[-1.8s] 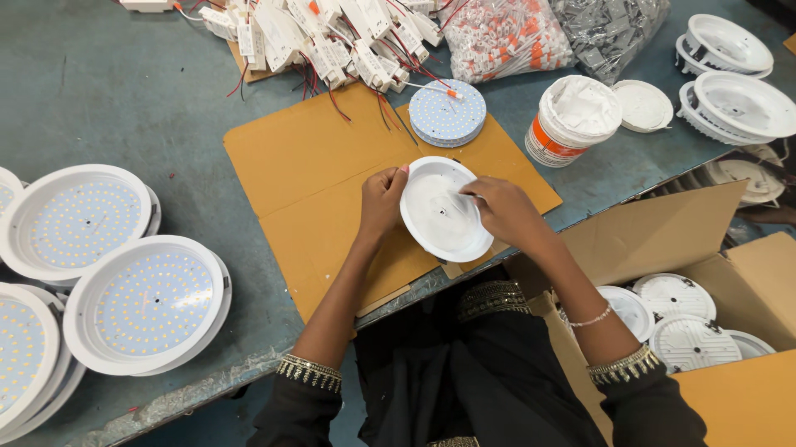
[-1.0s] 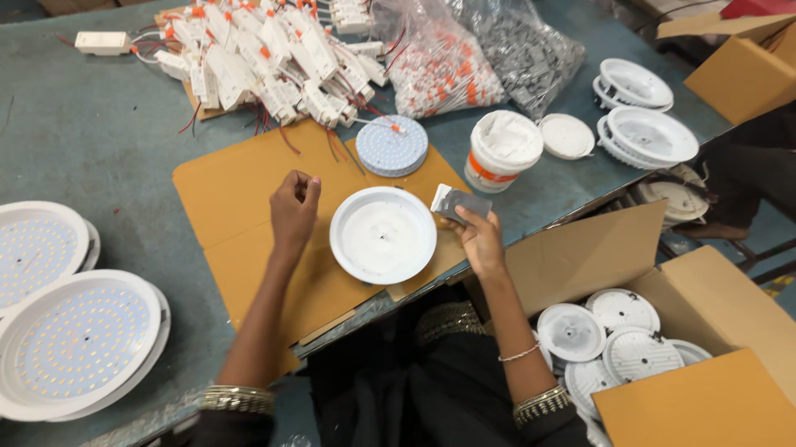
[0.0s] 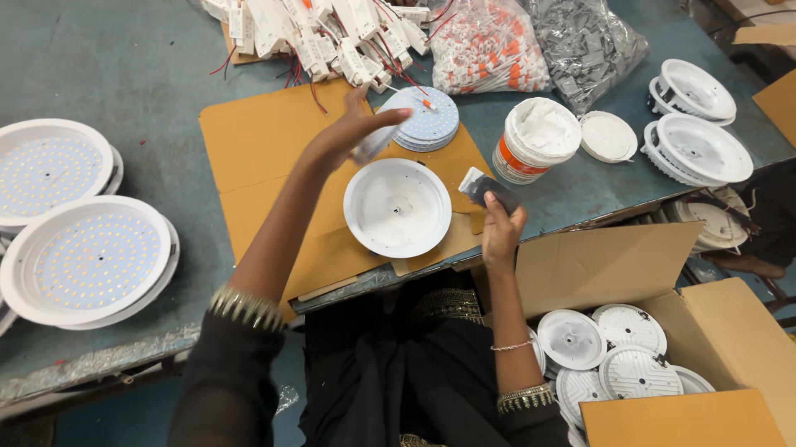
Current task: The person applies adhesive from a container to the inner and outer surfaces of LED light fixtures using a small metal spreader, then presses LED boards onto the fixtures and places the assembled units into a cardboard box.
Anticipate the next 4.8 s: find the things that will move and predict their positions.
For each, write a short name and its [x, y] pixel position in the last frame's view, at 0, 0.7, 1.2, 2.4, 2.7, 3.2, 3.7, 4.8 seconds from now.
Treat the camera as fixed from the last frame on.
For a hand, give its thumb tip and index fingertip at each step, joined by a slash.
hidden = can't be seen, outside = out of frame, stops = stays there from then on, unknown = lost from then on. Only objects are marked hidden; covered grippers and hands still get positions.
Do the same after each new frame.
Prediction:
small metal spreader: [489, 191] [393, 186] [439, 196] [347, 253] [397, 231] [416, 232] [412, 238] [394, 231]
round LED board: [378, 139] [355, 250] [340, 244] [361, 229] [378, 240] [373, 244] [383, 254] [375, 241]
left hand: [414, 107]/[362, 79] [331, 260]/[329, 234] [308, 258]/[306, 227] [310, 239]/[361, 205] [341, 241]/[385, 227] [343, 263]/[368, 209] [368, 286]/[379, 209] [316, 234]/[377, 216]
right hand: [488, 184]/[486, 175] [400, 192]/[392, 185] [430, 203]/[433, 194] [378, 280]/[359, 249] [388, 234]/[384, 211] [406, 234]/[408, 222] [399, 242]/[404, 237] [419, 246]/[399, 222]

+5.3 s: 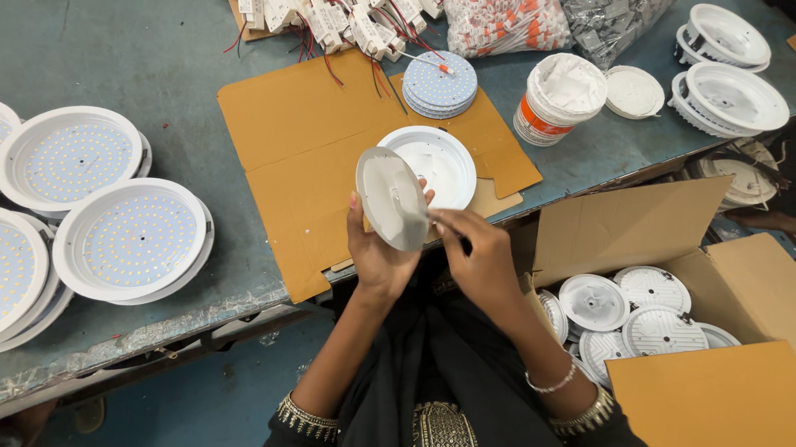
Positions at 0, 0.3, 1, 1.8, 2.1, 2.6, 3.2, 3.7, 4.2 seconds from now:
small metal spreader: [429, 220] [432, 215] [480, 187] [519, 152] [526, 149] [532, 139] [525, 146] [401, 185] [331, 187]
round white light housing: [429, 171] [429, 171] [429, 171] [429, 171] [426, 167] [280, 139] [66, 141] hidden hidden
round LED board: [392, 199] [398, 200] [376, 176] [427, 177] [431, 173] [308, 129] [79, 137] hidden hidden
left hand: [350, 198]/[399, 170] [377, 217]/[395, 170] [334, 187]/[374, 146] [444, 199]/[444, 163] [400, 167]/[375, 155] [260, 160]/[283, 179] [13, 120]/[21, 135] [379, 194]/[385, 200] [331, 198]/[336, 200]
right hand: [442, 228]/[432, 210] [431, 223]/[427, 207] [471, 193]/[475, 185] [513, 143]/[512, 143] [523, 142]/[525, 143] [528, 138]/[527, 132] [519, 135]/[524, 128] [421, 196]/[411, 188] [591, 263]/[609, 268]

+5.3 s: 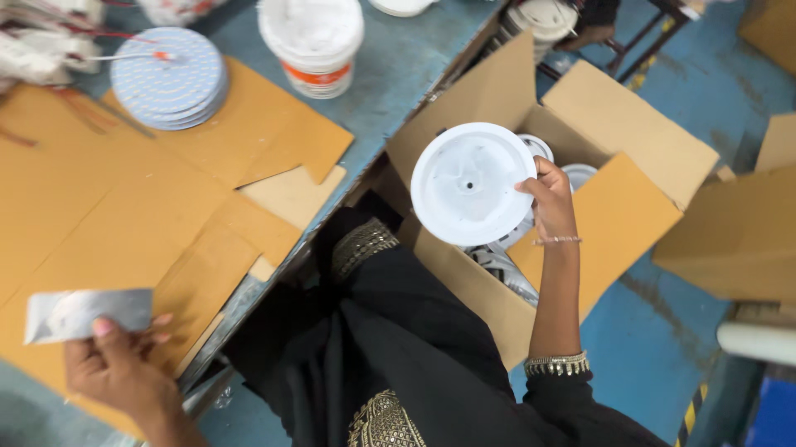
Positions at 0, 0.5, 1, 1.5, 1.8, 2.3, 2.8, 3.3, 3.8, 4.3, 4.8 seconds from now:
small metal spreader: [90, 314] [89, 301] [236, 146] [276, 189] [301, 229] [268, 267] [301, 220] [319, 138] outside [312, 10] outside
round white light housing: [474, 184] [227, 216] [205, 220] [206, 214] [212, 213] [209, 215] [210, 216] [211, 216] [204, 219] [201, 224] [190, 208]
left hand: [99, 321]/[117, 315] [98, 310]/[123, 302] [111, 165]/[141, 198] [163, 165]/[145, 204] [165, 167]/[149, 204] [162, 168]/[142, 206] [141, 161]/[150, 197] [142, 162]/[161, 185] [152, 166]/[156, 186] [150, 166]/[152, 185] [124, 160]/[125, 176]
right hand: [515, 184]/[518, 179] [274, 201]/[278, 182] [245, 157]/[231, 155] [278, 193]/[275, 193] [302, 237]/[302, 229] [274, 271]/[273, 263] [305, 226]/[303, 224] [321, 153]/[328, 150] outside [299, 29]/[284, 10] outside

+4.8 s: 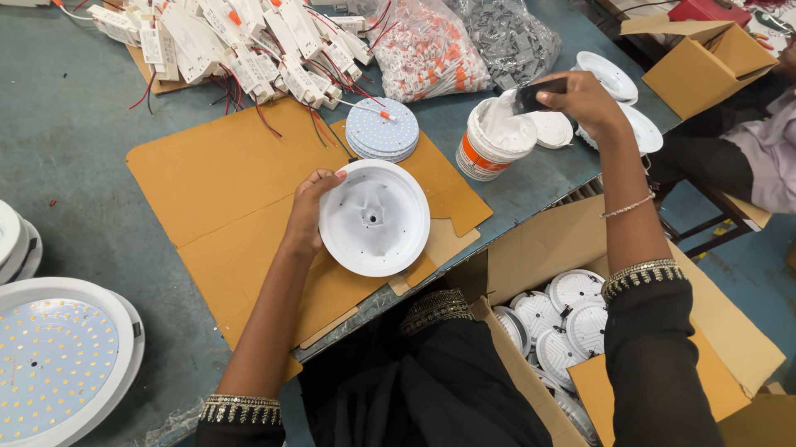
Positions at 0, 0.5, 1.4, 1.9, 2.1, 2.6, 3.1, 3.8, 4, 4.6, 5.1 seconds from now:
small metal spreader: [537, 97] [556, 91] [490, 119] [391, 203] [392, 214] [419, 194] [395, 192] [399, 246] [404, 216] [383, 253] [405, 221]
left hand: [343, 169]/[335, 179] [342, 176]/[354, 167] [348, 167]/[354, 156] [348, 169]/[363, 153] [355, 176]/[365, 154] [364, 179]/[373, 151] [371, 177]/[380, 148] [362, 170]/[375, 146] [364, 171]/[373, 147] [372, 183]/[378, 154] [374, 181]/[380, 151]
right hand: [528, 95]/[520, 83] [550, 88]/[546, 75] [507, 124]/[498, 107] [400, 231]/[390, 202] [402, 245]/[386, 220] [420, 187]/[423, 200] [390, 198]/[386, 178] [421, 252]/[393, 247] [430, 229]/[414, 215] [384, 257]/[384, 244] [409, 230]/[407, 214]

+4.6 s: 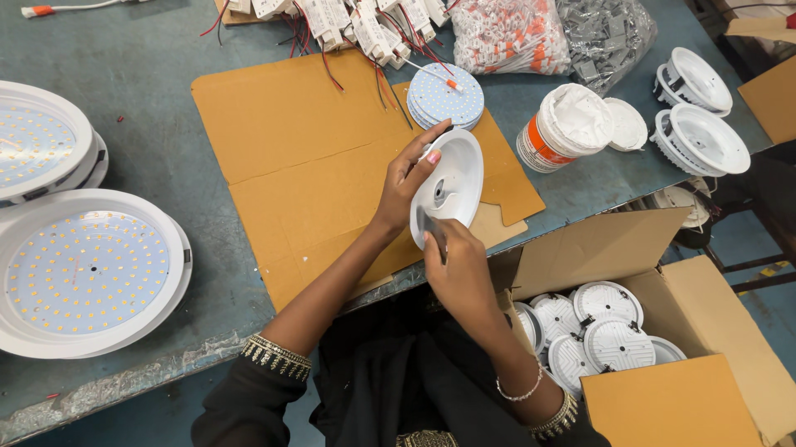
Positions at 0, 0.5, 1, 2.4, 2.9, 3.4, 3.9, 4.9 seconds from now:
small metal spreader: [432, 231] [458, 201] [469, 174] [449, 234] [489, 171] [435, 178] [450, 178] [457, 202]
left hand: [436, 155]/[447, 125] [438, 153]/[449, 122] [434, 152]/[445, 122] [431, 158]/[445, 127] [425, 153]/[437, 124] [421, 152]/[435, 124] stops
right hand: [433, 235]/[434, 222] [461, 211]/[461, 195] [472, 187]/[467, 168] [442, 233]/[447, 216] [480, 169]/[483, 168] [434, 184]/[432, 168] [451, 183]/[441, 165] [465, 219]/[459, 200]

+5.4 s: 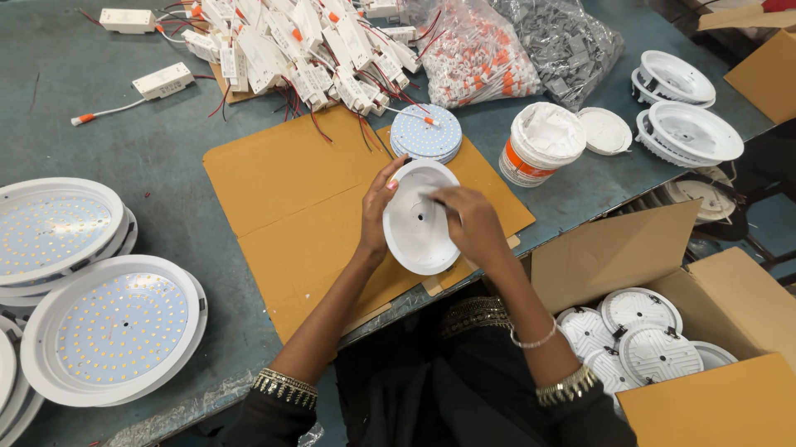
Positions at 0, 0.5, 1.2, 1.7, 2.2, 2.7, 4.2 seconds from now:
small metal spreader: [432, 197] [483, 209] [537, 211] [537, 216] [428, 183] [397, 208] [416, 221]
round LED board: [425, 130] [425, 130] [426, 130] [409, 118] [395, 175] [395, 181] [407, 187]
left hand: [393, 183]/[406, 157] [379, 169]/[385, 163] [502, 128]/[428, 54] [482, 98]/[420, 87] [359, 157]/[416, 137] [347, 161]/[411, 152] [363, 160]/[416, 155]
right hand: [449, 209]/[431, 195] [482, 203]/[473, 197] [544, 210]/[536, 202] [553, 214]/[543, 205] [426, 189]/[419, 160] [420, 226]/[394, 200] [444, 223]/[420, 208]

